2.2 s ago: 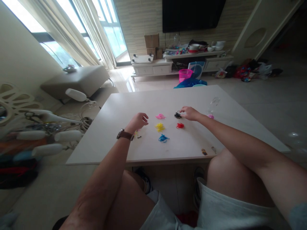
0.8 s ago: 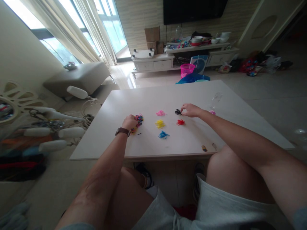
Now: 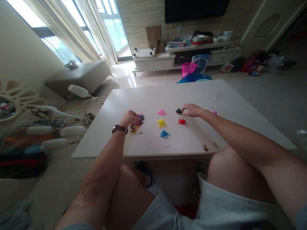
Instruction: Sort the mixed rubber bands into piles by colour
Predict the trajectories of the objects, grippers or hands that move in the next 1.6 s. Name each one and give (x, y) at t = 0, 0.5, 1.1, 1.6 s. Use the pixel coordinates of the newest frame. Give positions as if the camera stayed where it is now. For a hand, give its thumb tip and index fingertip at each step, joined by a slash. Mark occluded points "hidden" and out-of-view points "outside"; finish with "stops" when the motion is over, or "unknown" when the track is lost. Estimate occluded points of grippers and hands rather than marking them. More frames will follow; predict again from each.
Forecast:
black rubber band: (141, 133) (141, 133) (141, 132) (157, 124)
left hand: (138, 121)/(138, 121) (140, 129)/(140, 127) (141, 135)/(142, 133) (157, 126)/(156, 126)
right hand: (183, 113)/(182, 113) (183, 114)/(182, 114) (182, 114)/(181, 114) (168, 124)/(164, 124)

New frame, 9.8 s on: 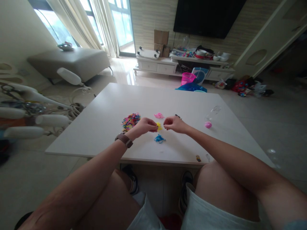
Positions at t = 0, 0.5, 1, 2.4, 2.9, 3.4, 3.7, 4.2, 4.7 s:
black rubber band: (157, 128) (159, 127) (166, 119) hidden hidden hidden hidden hidden hidden
left hand: (161, 129)/(158, 128) (161, 128)/(158, 126) (163, 126)/(157, 126) (134, 114)/(134, 114) (129, 121)/(128, 120) (134, 127)/(136, 125) (134, 125)/(135, 124) stops
right hand: (164, 127)/(164, 127) (160, 129)/(159, 127) (168, 119)/(168, 120) (176, 125)/(175, 124) (177, 121)/(176, 118) (176, 123)/(174, 121) (177, 122)/(175, 121) (178, 123)/(176, 122) (178, 125)/(176, 124)

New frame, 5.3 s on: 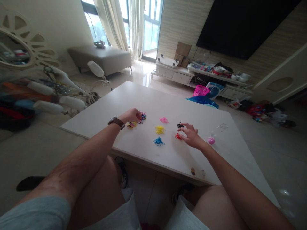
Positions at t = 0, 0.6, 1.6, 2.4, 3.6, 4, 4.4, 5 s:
yellow rubber band: hidden hidden hidden hidden (158, 131) (163, 133) stops
left hand: (139, 122)/(140, 120) (139, 120)/(140, 120) (136, 124)/(138, 124) (138, 127)/(138, 126) (159, 133)/(159, 131) (165, 136)/(163, 134) stops
right hand: (179, 134)/(177, 133) (178, 135)/(177, 134) (178, 136)/(177, 136) (178, 137)/(176, 136) (174, 141)/(171, 137) (170, 143)/(164, 138) stops

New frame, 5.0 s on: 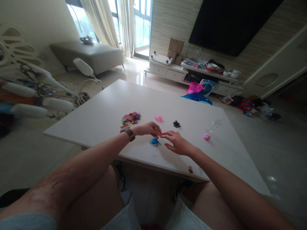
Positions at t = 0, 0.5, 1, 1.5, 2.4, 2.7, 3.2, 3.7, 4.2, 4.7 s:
yellow rubber band: (160, 135) (159, 136) (159, 136) (166, 138) (165, 137) (166, 138) (154, 127) hidden hidden hidden
red rubber band: (160, 135) (159, 136) (159, 135) hidden hidden hidden hidden hidden (167, 134) (171, 131)
left hand: (162, 136)/(162, 135) (162, 135)/(161, 134) (162, 135)/(161, 134) (162, 136)/(161, 135) (167, 140)/(165, 139) (166, 140)/(165, 139) (154, 128)/(154, 127) (167, 132)/(165, 131) (172, 131)/(168, 132) (170, 128)/(166, 129)
right hand: (166, 145)/(159, 139) (165, 146)/(157, 140) (165, 145)/(157, 139) (167, 139)/(164, 139) (168, 139)/(167, 141) (168, 138)/(167, 139) (170, 137)/(168, 137) (167, 137)/(167, 136) (166, 135)/(167, 136) (174, 131)/(173, 132)

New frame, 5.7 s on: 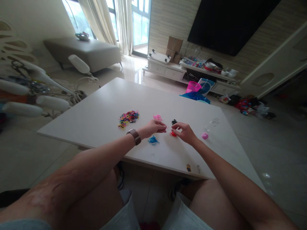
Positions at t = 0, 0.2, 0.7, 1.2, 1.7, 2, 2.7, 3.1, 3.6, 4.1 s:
pink rubber band: (165, 130) (165, 131) (165, 131) (165, 130) (162, 123) (153, 118) (157, 120) hidden hidden hidden
left hand: (169, 127)/(166, 128) (169, 127)/(166, 128) (169, 127)/(166, 128) (169, 127)/(166, 128) (163, 118)/(161, 120) (156, 117)/(155, 117) (157, 123)/(158, 121) (156, 118)/(159, 114) (134, 115)/(134, 113) (130, 124)/(131, 123)
right hand: (172, 130)/(172, 129) (171, 132)/(170, 133) (171, 133)/(166, 130) (171, 133)/(165, 131) (173, 131)/(170, 129) (173, 131)/(169, 129) (171, 132)/(167, 130) (172, 133)/(169, 132) (176, 134)/(173, 134) (174, 134)/(172, 135)

